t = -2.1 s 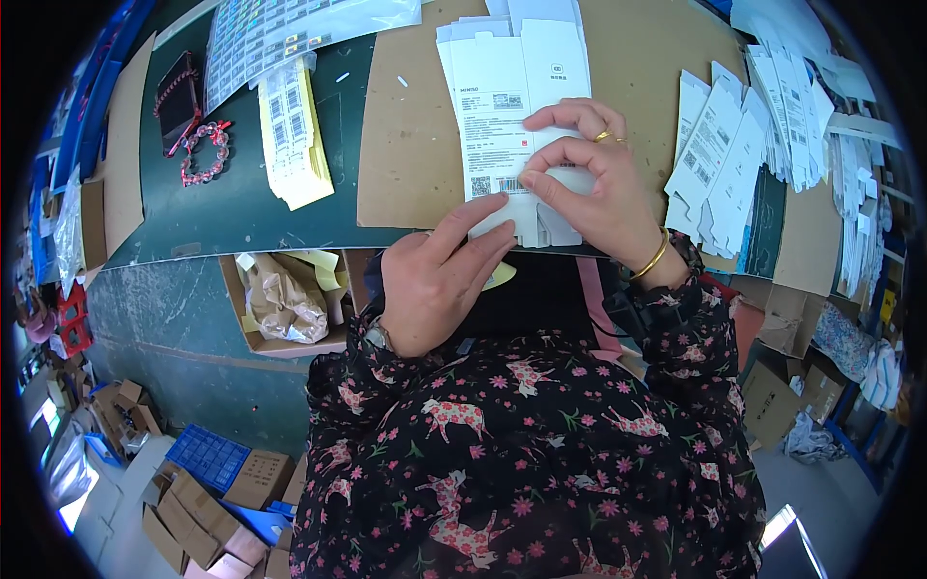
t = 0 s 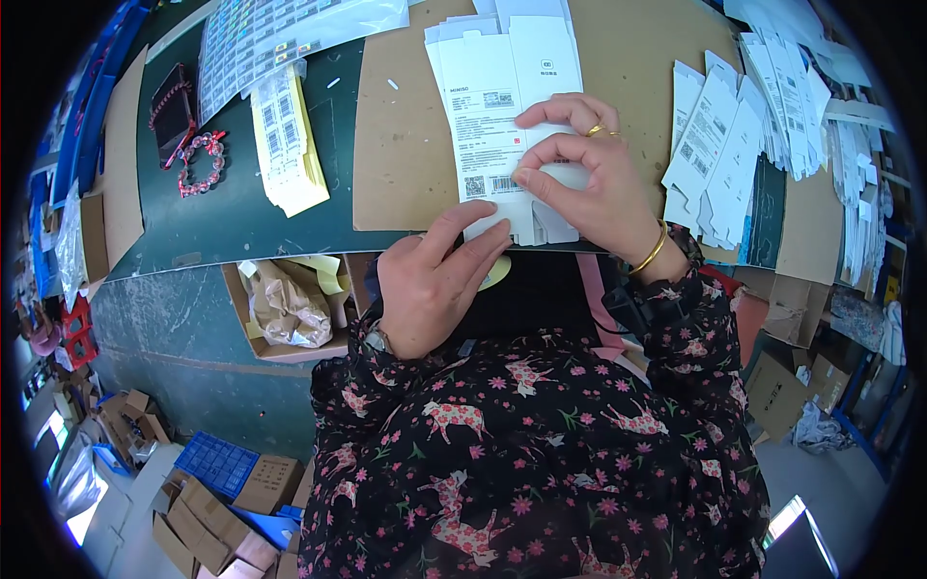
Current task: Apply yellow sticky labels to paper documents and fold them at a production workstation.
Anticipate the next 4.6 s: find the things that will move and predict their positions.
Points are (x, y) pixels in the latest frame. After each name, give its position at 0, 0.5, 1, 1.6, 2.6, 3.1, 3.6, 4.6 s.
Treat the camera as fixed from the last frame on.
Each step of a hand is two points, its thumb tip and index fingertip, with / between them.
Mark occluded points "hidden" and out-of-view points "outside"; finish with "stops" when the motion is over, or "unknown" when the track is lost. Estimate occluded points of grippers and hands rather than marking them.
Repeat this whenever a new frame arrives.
flat white printed carton: (513, 129) (513, 129) (513, 129) (513, 129) (520, 113) (710, 144) (717, 155) (717, 155)
yellow label backing strip: hidden (494, 272) (496, 271) (496, 271) (469, 273) (442, 286) (470, 324) (509, 257)
small barcode sticker: hidden (504, 184) (505, 184) hidden (504, 179) (688, 180) (697, 183) (697, 183)

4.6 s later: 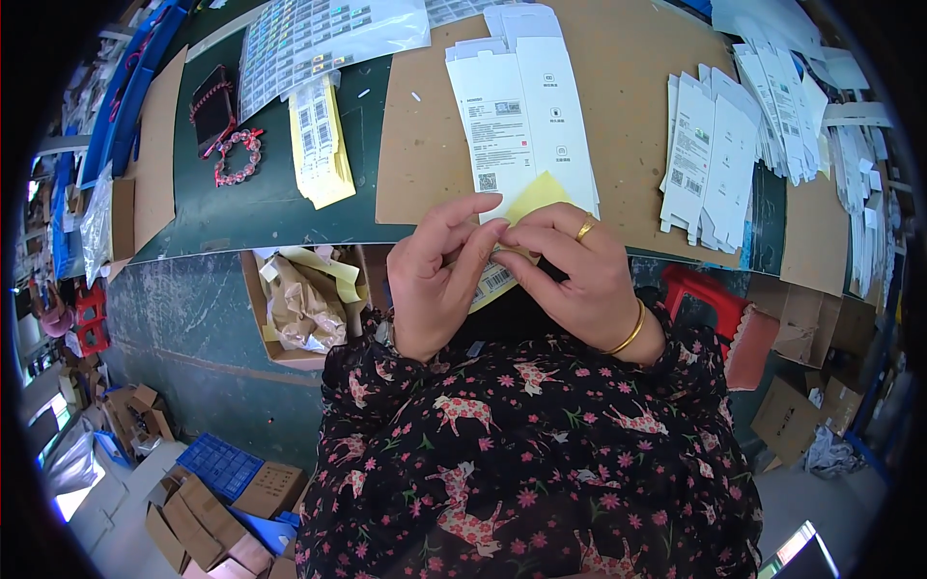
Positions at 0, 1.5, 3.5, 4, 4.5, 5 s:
yellow label backing strip: (514, 243) (531, 244) hidden (533, 249) stops
small barcode sticker: hidden (541, 149) (514, 181) stops
left hand: (496, 229)/(488, 194) (507, 232)/(510, 207) unknown
right hand: (509, 260)/(513, 239) (562, 151)/(567, 144) (531, 177)/(536, 174) unknown

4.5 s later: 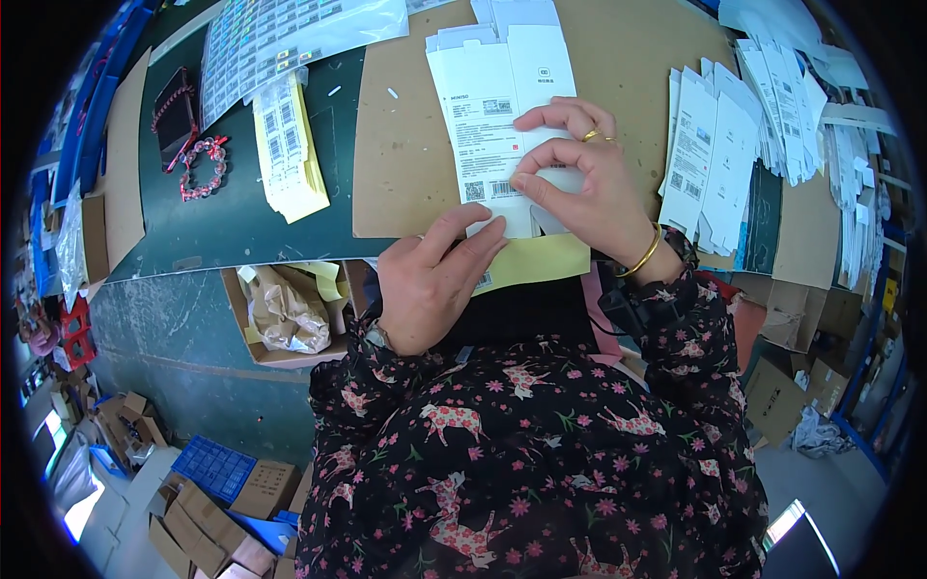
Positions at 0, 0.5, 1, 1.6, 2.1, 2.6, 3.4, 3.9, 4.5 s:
flat white printed carton: (511, 133) (511, 133) (511, 133) (529, 127) (520, 112) (532, 104) (725, 153) stops
yellow label backing strip: (524, 262) (524, 261) (523, 263) (515, 263) (512, 269) (524, 260) (519, 286) (522, 280) (483, 249)
small barcode sticker: (502, 188) (501, 188) (504, 187) (508, 185) (525, 181) (522, 171) hidden hidden (712, 182)
left hand: (493, 248)/(499, 225) (490, 249)/(495, 225) (491, 247)/(498, 224) (484, 249)/(483, 219) (490, 237)/(480, 196) (497, 225)/(485, 193) (518, 245)/(519, 204) (511, 252)/(510, 217) (463, 223)/(466, 197)

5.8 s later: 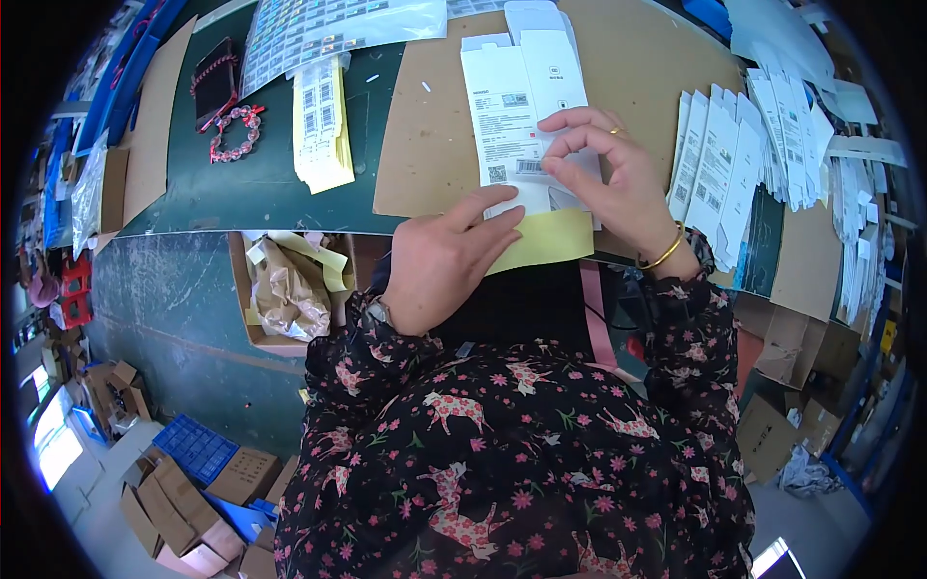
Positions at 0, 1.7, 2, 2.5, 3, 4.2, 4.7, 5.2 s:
right hand: (551, 169)/(555, 160) (538, 171)/(542, 166) stops

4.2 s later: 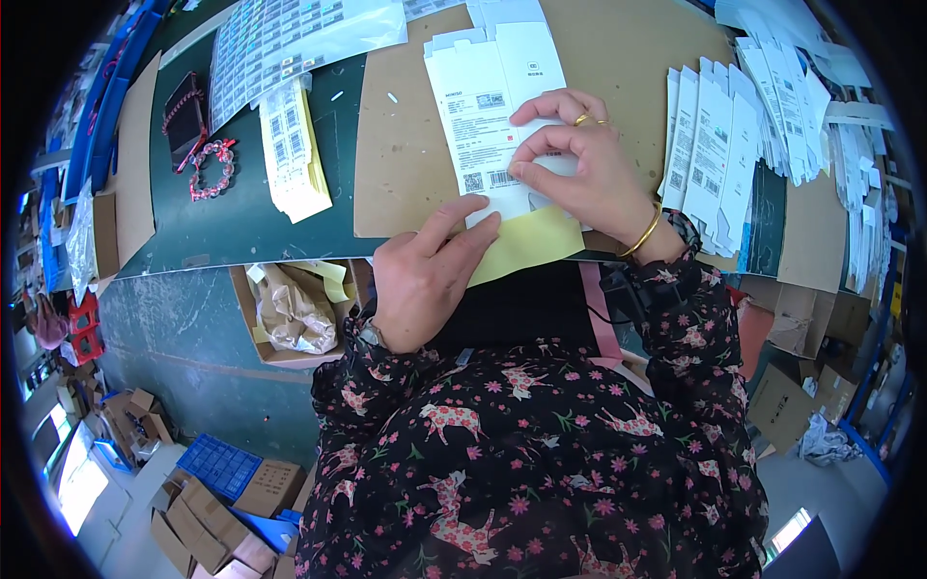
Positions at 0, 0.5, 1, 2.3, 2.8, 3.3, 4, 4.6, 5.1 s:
flat white printed carton: (505, 127) (505, 127) (505, 127) (509, 110) (651, 108) (728, 173) stops
yellow label backing strip: hidden (519, 244) (519, 237) (508, 245) (484, 251) (490, 266) (493, 289) (492, 280) (495, 274)
small barcode sticker: (501, 178) (500, 180) (498, 169) (512, 173) (642, 175) (677, 188) (721, 208) stops
right hand: (520, 170)/(523, 165) (518, 172)/(521, 169) (514, 167)/(526, 160) (575, 154)/(586, 122) (710, 180)/(718, 155) (709, 208)/(723, 192) (519, 277)/(505, 230) (522, 264)/(514, 213) (525, 256)/(521, 203)

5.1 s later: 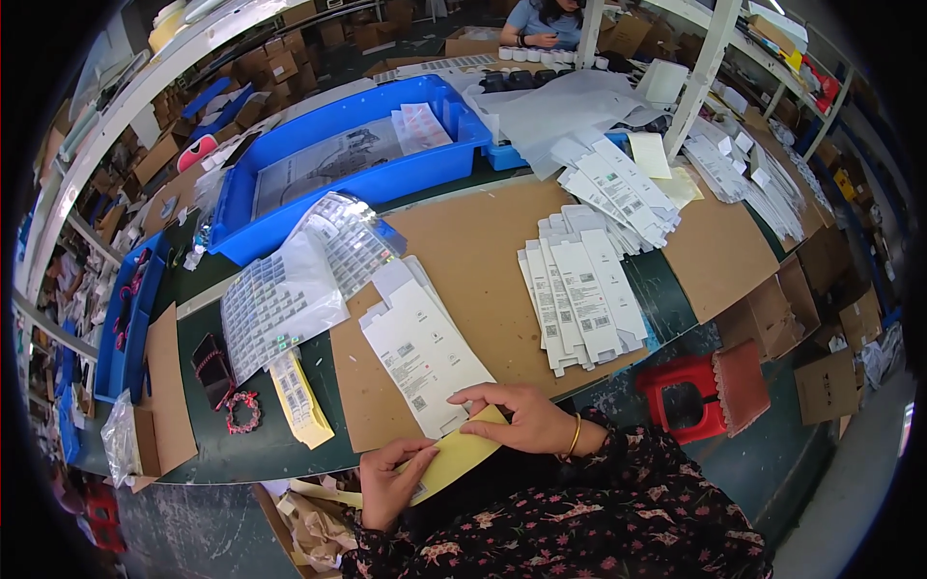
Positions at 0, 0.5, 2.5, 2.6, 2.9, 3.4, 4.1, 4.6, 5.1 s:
yellow label backing strip: (456, 453) (459, 454) (437, 436) (436, 441) (453, 447) (463, 443) (466, 442) (466, 443) hidden
small barcode sticker: hidden hidden (430, 455) (430, 459) (439, 420) (437, 386) stops
left hand: (431, 450)/(429, 445) (433, 455)/(430, 450) (421, 422)/(412, 395) (420, 422)/(412, 396) (431, 425)/(425, 404) (442, 439)/(438, 423) stops
right hand: (467, 434)/(452, 402) (469, 435)/(454, 402) (448, 446)/(439, 439) (449, 450)/(440, 444) (456, 427)/(450, 422) (447, 381)/(448, 375) stops

